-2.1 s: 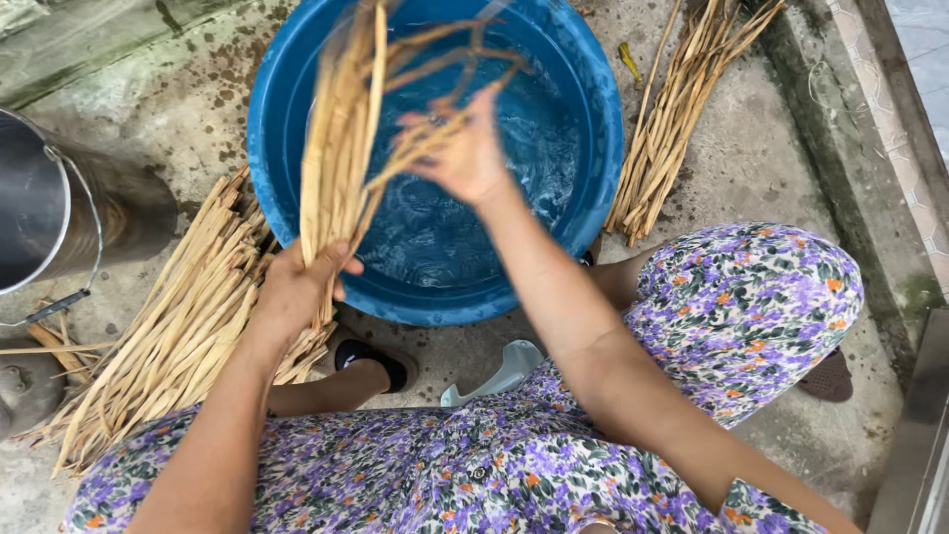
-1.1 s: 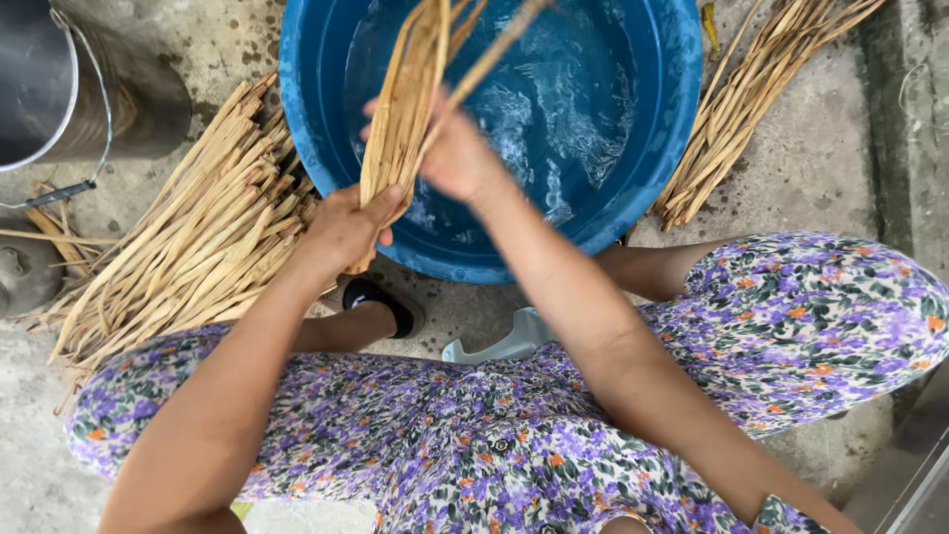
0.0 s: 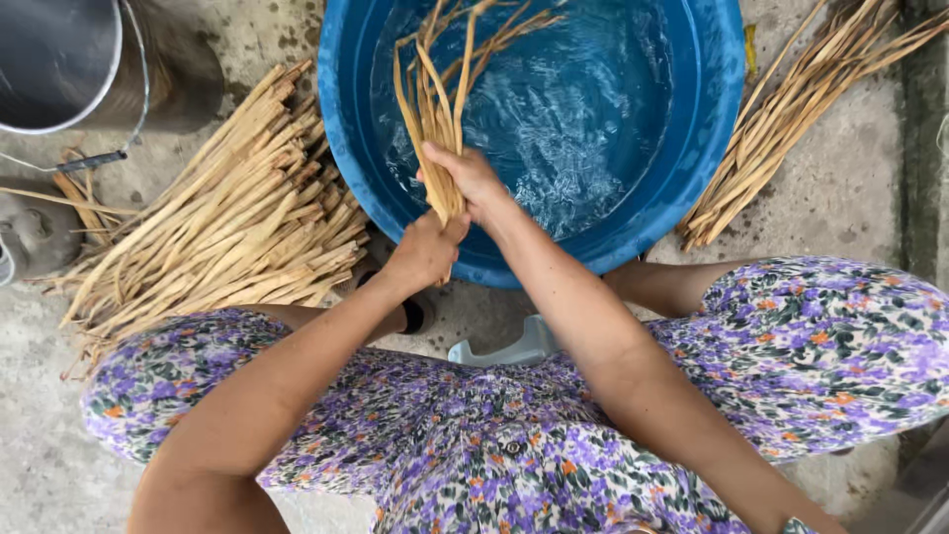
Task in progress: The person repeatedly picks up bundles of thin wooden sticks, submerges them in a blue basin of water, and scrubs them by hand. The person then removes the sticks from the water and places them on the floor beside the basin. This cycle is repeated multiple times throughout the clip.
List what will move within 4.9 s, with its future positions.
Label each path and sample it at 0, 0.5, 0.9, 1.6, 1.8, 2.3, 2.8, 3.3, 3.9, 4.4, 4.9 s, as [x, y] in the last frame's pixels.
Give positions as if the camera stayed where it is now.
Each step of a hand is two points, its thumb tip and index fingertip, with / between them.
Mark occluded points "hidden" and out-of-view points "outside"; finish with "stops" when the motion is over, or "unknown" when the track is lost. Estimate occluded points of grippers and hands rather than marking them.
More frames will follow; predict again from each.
bundle of thin tan sticks: [440, 119] [528, 116] [518, 97] [512, 119] [504, 95] [525, 150] [453, 130] [445, 102] [512, 105] [456, 95] [468, 108]
left hand: [468, 223]/[461, 233] [470, 181]/[454, 170] [477, 205]/[471, 196] [516, 191]/[515, 206] [503, 198]/[495, 225] [448, 232]/[436, 226] [482, 225]/[466, 248] [433, 178]/[434, 197] [472, 193]/[464, 201] [464, 194]/[453, 185] [531, 234]/[519, 216]
right hand: [428, 141]/[424, 147] [612, 117]/[604, 126] [478, 149]/[499, 132] [530, 129]/[508, 139] [472, 155]/[482, 135] [625, 48]/[604, 50] [423, 165]/[427, 163] [608, 61]/[574, 79] [634, 44]/[604, 37] [578, 140]/[584, 145] [481, 188]/[484, 194]

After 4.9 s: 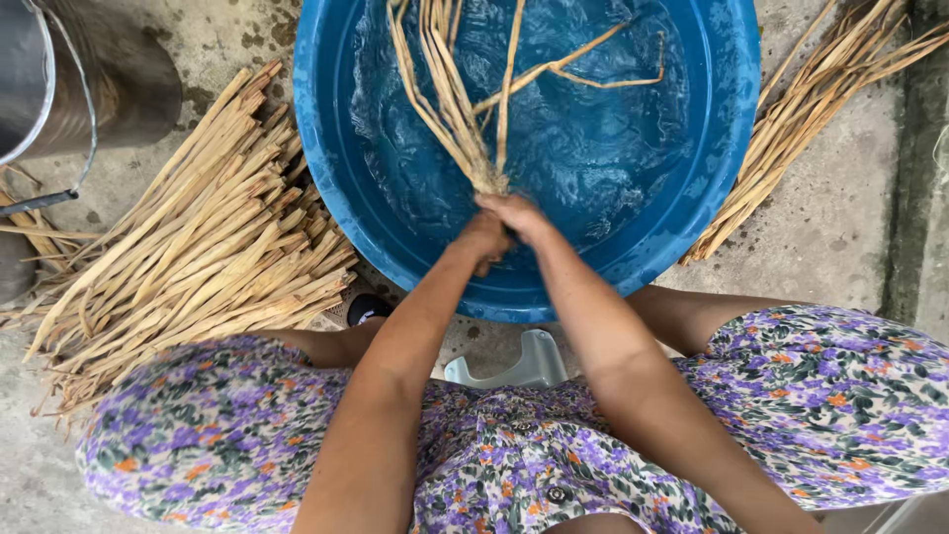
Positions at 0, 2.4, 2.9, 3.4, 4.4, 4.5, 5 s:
bundle of thin tan sticks: [457, 111] [783, 125] [796, 136] stops
bundle of thin tan sticks: hidden hidden hidden [200, 201] [191, 201] [189, 200] [190, 176]
left hand: [523, 237]/[510, 216] [180, 104]/[183, 96] [216, 220]/[173, 196] [276, 229]/[231, 174] [264, 227]/[209, 176] [264, 225]/[209, 173] [264, 193]/[216, 142]
right hand: [471, 192]/[473, 197] [740, 172]/[757, 169] unknown

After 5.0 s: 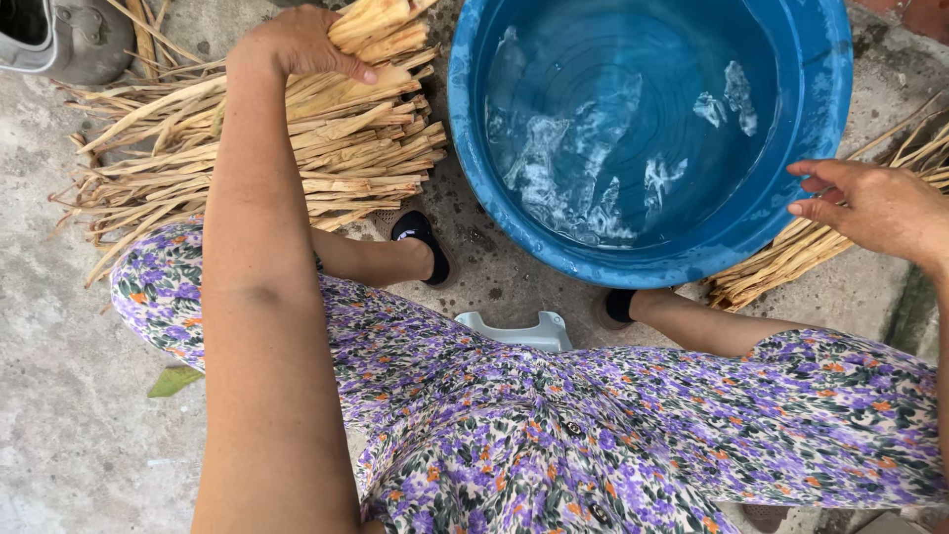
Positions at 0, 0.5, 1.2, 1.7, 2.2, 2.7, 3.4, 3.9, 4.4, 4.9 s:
bundle of thin tan sticks: [311, 47] [433, 68] [575, 93] [564, 87] [538, 75] [514, 68] [520, 49] [596, 107] [591, 103] [535, 83]
right hand: [791, 210]/[801, 171] [788, 216]/[793, 178] [721, 212]/[730, 188] [563, 164]/[557, 158] [524, 145]/[556, 137] [517, 153]/[540, 135] [533, 153]/[553, 140] [576, 122]/[581, 132] [548, 127]/[556, 127] [531, 122]/[557, 111]

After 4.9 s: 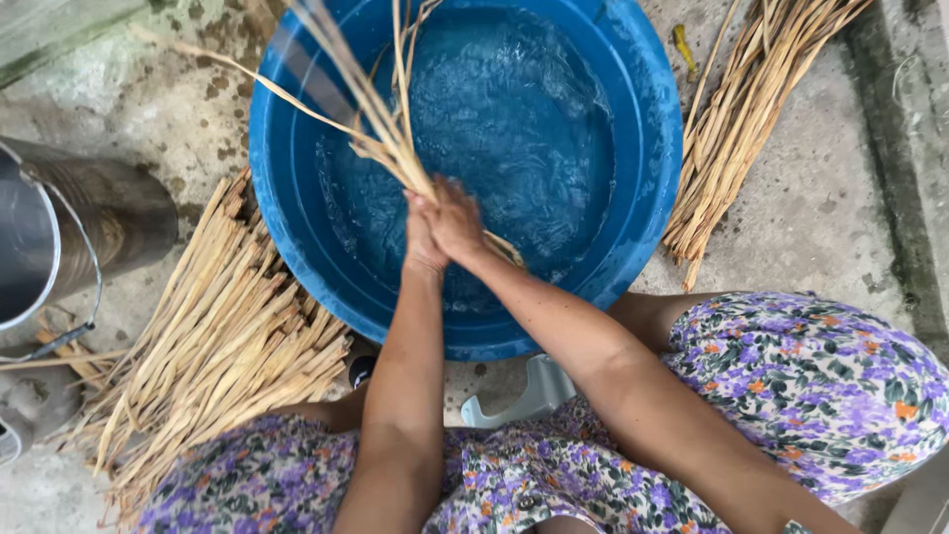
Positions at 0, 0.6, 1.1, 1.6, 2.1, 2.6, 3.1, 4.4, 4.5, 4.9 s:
bundle of thin tan sticks: [397, 156] [361, 185] [409, 166] [521, 184] [396, 192] [413, 202] [461, 214] [452, 239] [483, 233] [456, 244]
left hand: [405, 185]/[443, 166] [402, 193]/[419, 182] [442, 168]/[443, 181] [524, 251]/[517, 243] [393, 167]/[424, 146] [398, 179]/[437, 162] [481, 201]/[466, 202] [435, 182]/[465, 164] [462, 178]/[486, 171] [416, 180]/[456, 174]
right hand: [416, 195]/[433, 164] [391, 222]/[396, 194] [456, 151]/[440, 174] [495, 158]/[493, 163] [397, 186]/[406, 159] [404, 194]/[418, 158] [466, 137]/[467, 130] [426, 195]/[431, 177] [469, 172]/[475, 161] [422, 194]/[425, 175]

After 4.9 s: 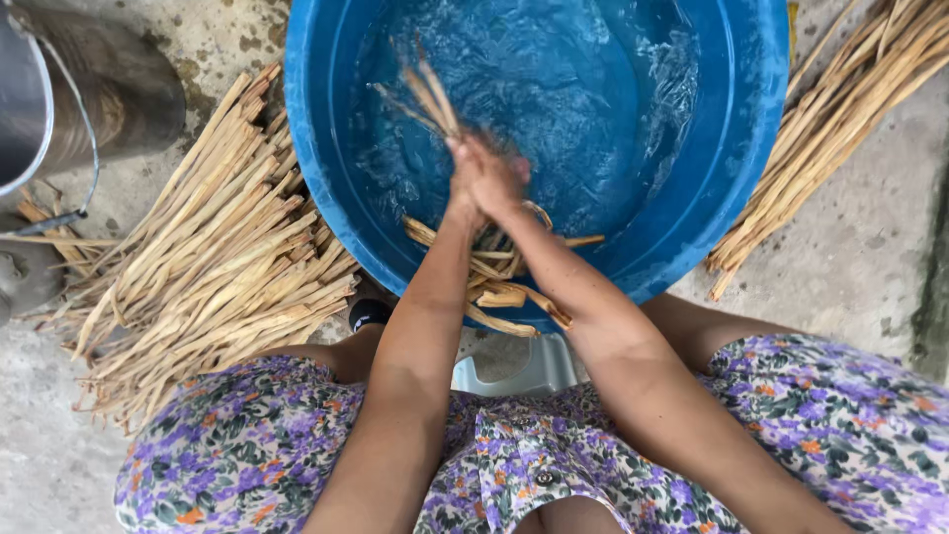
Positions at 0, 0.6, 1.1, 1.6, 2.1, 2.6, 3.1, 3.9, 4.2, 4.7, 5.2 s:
bundle of thin tan sticks: [482, 200] [474, 134] [495, 100] [476, 122] [493, 130] [523, 135] [518, 134] [453, 132] [474, 120] [479, 124] [499, 114]
left hand: [454, 121]/[496, 123] [422, 60]/[392, 55] [480, 117]/[512, 120] [467, 105]/[503, 115] [485, 136]/[494, 122] [504, 165]/[495, 134] [529, 203]/[518, 196] [481, 150]/[516, 137] [476, 139]/[511, 145] [474, 142]/[505, 141] [516, 162]/[515, 158]
right hand: [456, 138]/[463, 117] [573, 62]/[566, 69] [486, 108]/[500, 101] [474, 132]/[478, 109] [479, 140]/[490, 122] [558, 129]/[555, 115] [529, 184]/[534, 186] [467, 158]/[487, 130] [489, 150]/[492, 142] [497, 149]/[500, 126] [548, 138]/[531, 146]

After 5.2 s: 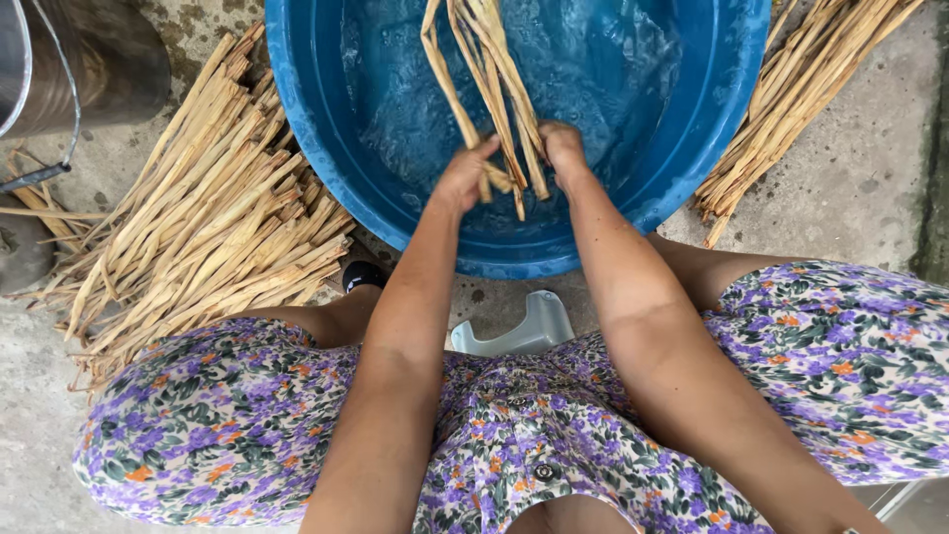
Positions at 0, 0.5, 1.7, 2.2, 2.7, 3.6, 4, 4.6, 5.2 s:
bundle of thin tan sticks: [486, 74] [460, 86] [611, 79] [557, 79] [554, 78] [418, 23] outside [490, 29] [491, 38]
left hand: [506, 122]/[505, 122] [499, 150]/[476, 152] [572, 204]/[564, 180] [497, 173]/[468, 129] [497, 215]/[482, 182] [280, 126]/[253, 89] [382, 79]/[363, 112] [386, 89]/[372, 78] [480, 147]/[452, 149]
right hand: [537, 99]/[521, 109] [491, 137]/[491, 145] [605, 36]/[595, 47] [510, 87]/[484, 95] [475, 118]/[475, 131] outside [455, 29]/[409, 37] outside outside/[469, 4]

